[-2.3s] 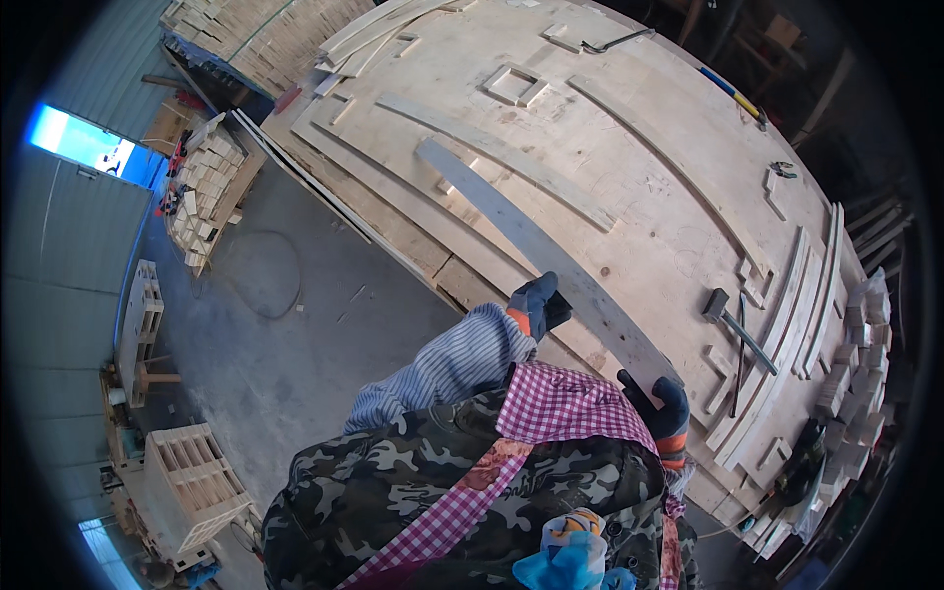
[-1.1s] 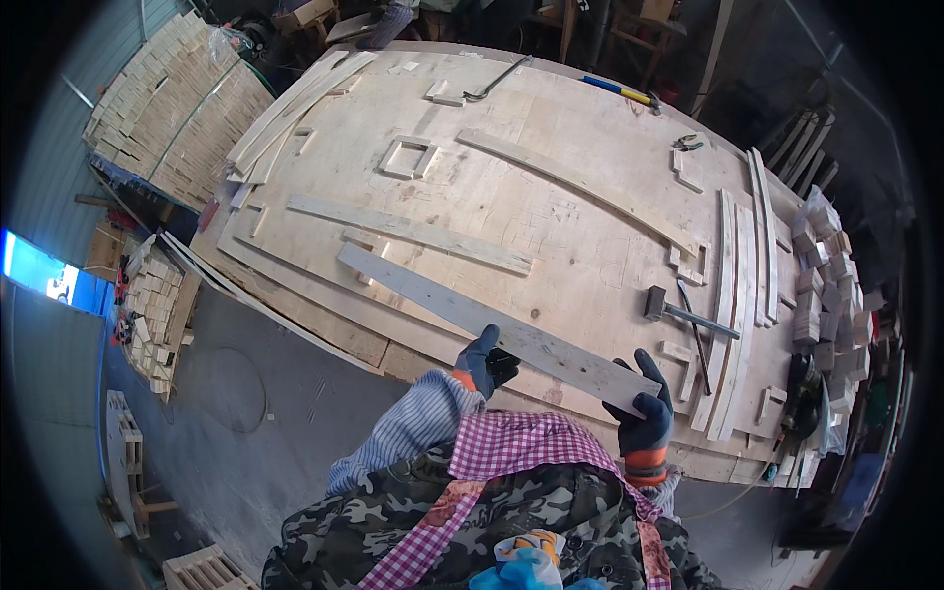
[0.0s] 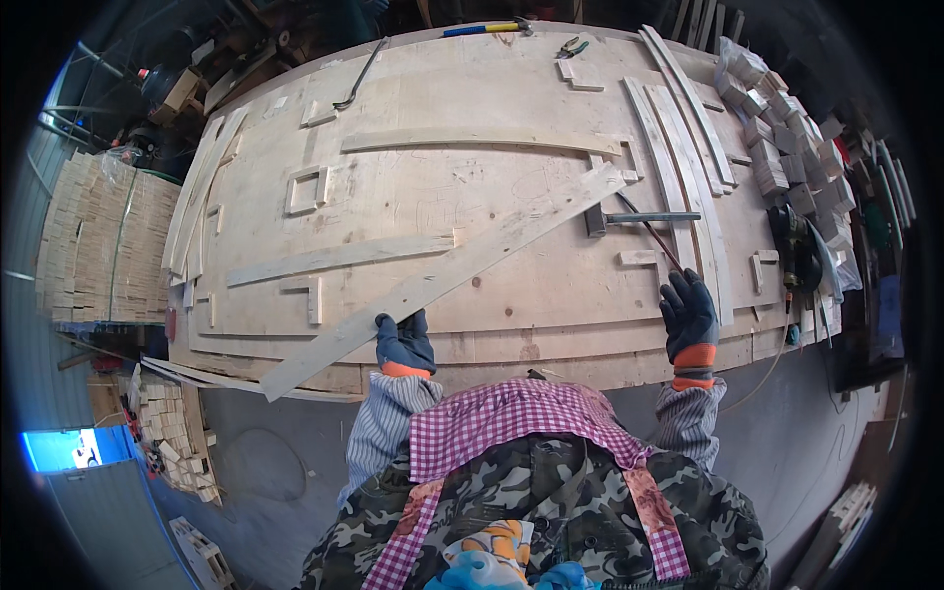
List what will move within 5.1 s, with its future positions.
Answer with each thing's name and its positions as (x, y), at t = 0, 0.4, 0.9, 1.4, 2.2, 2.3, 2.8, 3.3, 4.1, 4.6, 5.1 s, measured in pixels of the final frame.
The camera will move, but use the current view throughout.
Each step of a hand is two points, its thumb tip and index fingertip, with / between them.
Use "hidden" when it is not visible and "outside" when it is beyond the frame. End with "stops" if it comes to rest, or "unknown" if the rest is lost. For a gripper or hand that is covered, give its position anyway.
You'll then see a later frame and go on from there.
long wooden slat with knots: (445, 274) (411, 310) (473, 275) (492, 265) (491, 248) (486, 249) (476, 254) (480, 239) stops
left hand: (380, 317)/(382, 310) (388, 337)/(391, 330) (439, 329)/(455, 323) (459, 332)/(428, 316) (452, 362)/(434, 339) (448, 364)/(430, 341) (456, 369)/(437, 345) (459, 347)/(437, 326) (458, 333)/(420, 305) (421, 293)/(383, 279) (398, 261)/(374, 244)
right hand: (700, 284)/(688, 269) (670, 290)/(656, 278) (652, 285)/(638, 278) (618, 274)/(607, 268) (594, 279)/(580, 278) (593, 281)/(579, 280) (583, 276)/(558, 275) (566, 292)/(548, 291) (571, 217)/(560, 218) (541, 193)/(540, 177) (484, 87)/(483, 74)

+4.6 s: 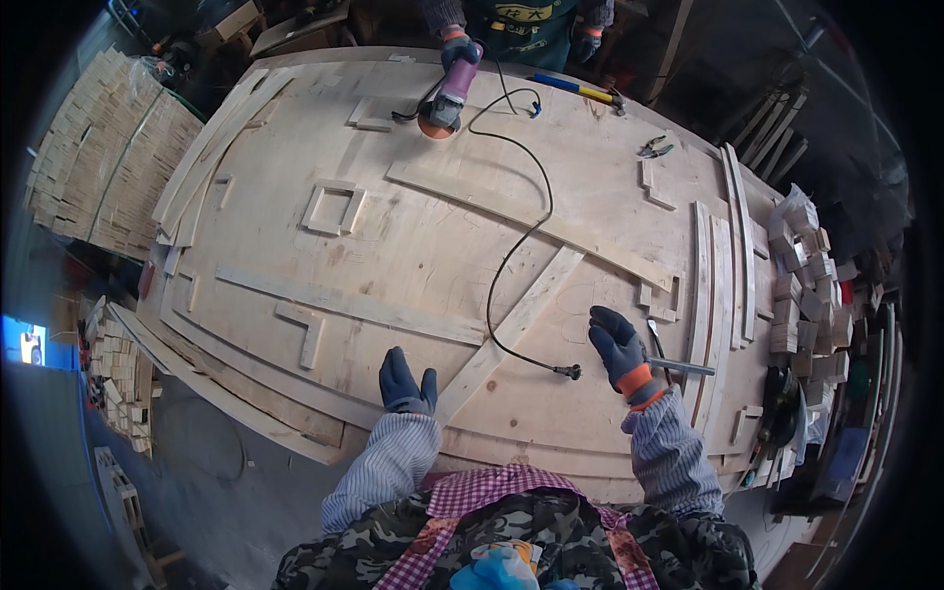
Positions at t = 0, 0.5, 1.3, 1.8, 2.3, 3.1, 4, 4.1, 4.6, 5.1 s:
purple corded angle grinder: (453, 91) (453, 91) (469, 106) (447, 120) (445, 137) (414, 189) (763, 514) (766, 529) (746, 549) (749, 541)
left hand: (430, 371)/(395, 348) (411, 321)/(392, 295) (410, 326)/(391, 309) (410, 325)/(391, 306) (409, 325)/(392, 309) (418, 327)/(397, 300) (525, 393)/(498, 364) (505, 365)/(498, 365) (546, 235)/(553, 232) (480, 99)/(466, 91)
right hand: (594, 329)/(597, 307) (570, 172)/(572, 155) (483, 93)/(480, 104) (460, 128)/(473, 143) (460, 133)/(445, 128) (507, 253)/(503, 235) (768, 542)/(786, 485) (766, 560)/(789, 506) (744, 573)/(765, 529) (732, 553)/(745, 509)

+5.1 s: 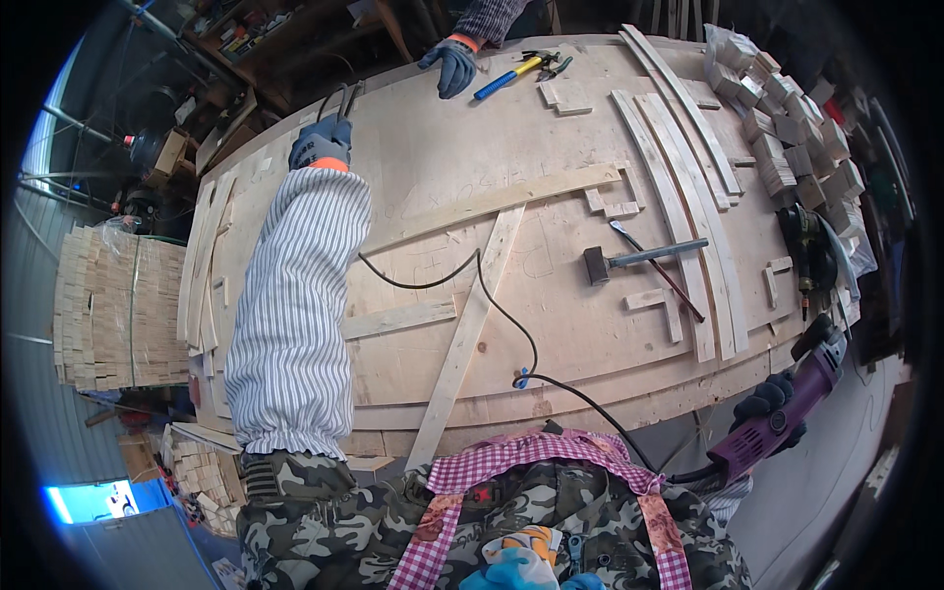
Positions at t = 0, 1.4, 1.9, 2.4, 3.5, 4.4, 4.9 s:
long wooden slat with knots: (468, 327) (475, 318) (482, 312) (460, 290) (452, 348) (412, 379) (414, 369)
purple corded angle grinder: (779, 410) (729, 350) (735, 362) (737, 381) (758, 384) (556, 261) (577, 298)
left hand: (342, 125)/(333, 124) (456, 418)/(418, 390) (463, 433)/(445, 415) (458, 399)/(437, 379) (465, 455)/(447, 438) (462, 495)/(433, 483) (465, 490)/(431, 480)
right hand: (798, 429)/(792, 371) (737, 377)/(705, 331) (738, 393)/(708, 341) (742, 419)/(712, 361) (755, 418)/(724, 359) (585, 265)/(567, 242) (597, 272)/(564, 256)

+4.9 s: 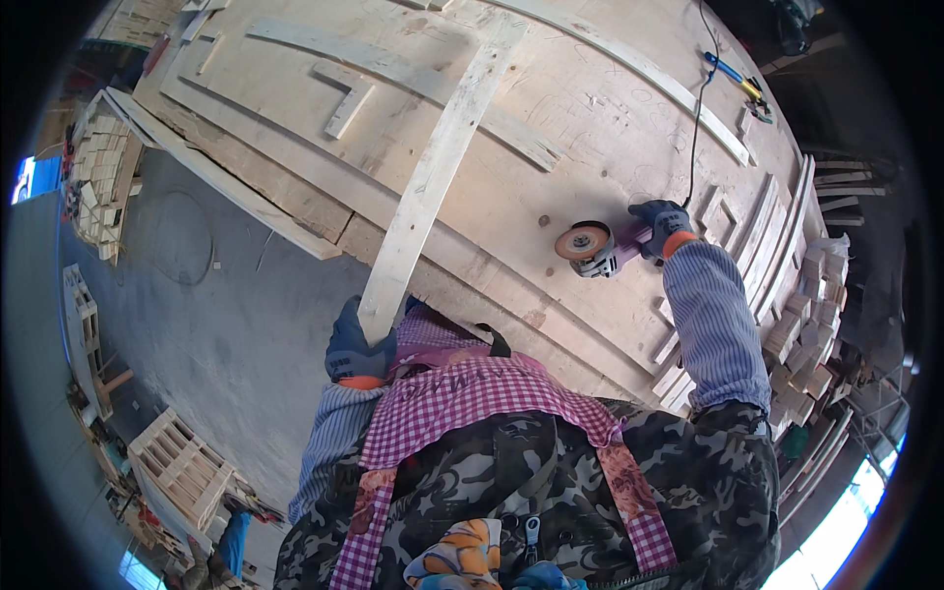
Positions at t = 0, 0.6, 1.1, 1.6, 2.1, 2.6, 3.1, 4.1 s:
long wooden slat with knots: (435, 170) (502, 186) (550, 214) (551, 257) (550, 290) (532, 315) (527, 326) (528, 317)
purple corded angle grinder: (617, 248) (627, 225) stops
left hand: (392, 334)/(361, 299) (355, 308)/(332, 281) (345, 290)/(332, 271) (365, 296)/(362, 263) (361, 324)/(367, 290) (338, 321)/(340, 288) (341, 297)/(343, 266) (382, 282)/(384, 250)
right hand: (648, 247)/(636, 209) (609, 115)/(598, 102) (615, 214)/(626, 188) (692, 254)/(685, 236) (713, 277)/(717, 269) (645, 321)/(648, 311) (621, 351)/(615, 343) (635, 347)/(636, 338)

